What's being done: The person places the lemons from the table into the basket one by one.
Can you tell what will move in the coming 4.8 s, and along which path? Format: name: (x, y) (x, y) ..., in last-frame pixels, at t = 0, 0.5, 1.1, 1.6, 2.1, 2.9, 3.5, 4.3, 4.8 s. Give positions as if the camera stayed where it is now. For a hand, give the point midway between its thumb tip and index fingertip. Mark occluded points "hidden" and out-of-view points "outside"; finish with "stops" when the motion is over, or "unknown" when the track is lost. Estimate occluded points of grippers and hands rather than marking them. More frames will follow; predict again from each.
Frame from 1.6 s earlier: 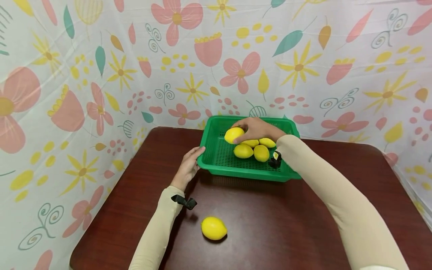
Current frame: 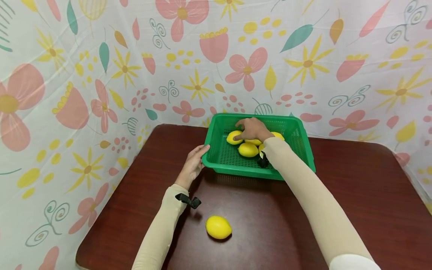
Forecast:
yellow lemon: (219, 227) (219, 227) (219, 227) (219, 227) (219, 227) (219, 227) (225, 220) (240, 195) (243, 180)
right hand: (241, 132) (244, 129) (244, 150) (235, 188) (223, 219) (221, 230) (227, 221) (241, 197) (246, 179)

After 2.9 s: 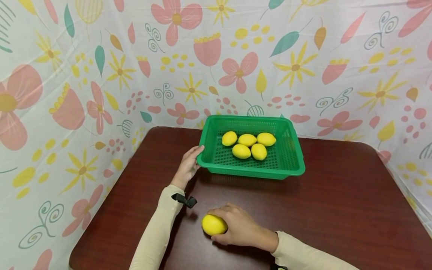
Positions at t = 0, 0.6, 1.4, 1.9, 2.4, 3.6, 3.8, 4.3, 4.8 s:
yellow lemon: (214, 224) (220, 217) (234, 191) (237, 176) (236, 150) (228, 140) (227, 140) (223, 145) (222, 150)
right hand: (216, 227) (222, 218) (235, 193) (240, 176) (240, 150) (233, 140) (231, 140) (228, 145) (225, 146)

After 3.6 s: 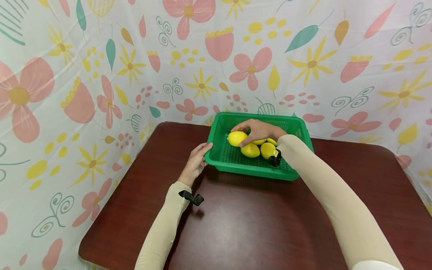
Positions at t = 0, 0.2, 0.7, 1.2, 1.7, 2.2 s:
yellow lemon: (238, 139) (237, 138) (232, 143) (230, 149) (233, 151) (233, 151)
right hand: (242, 138) (241, 138) (237, 143) (234, 144) (245, 131) (281, 141)

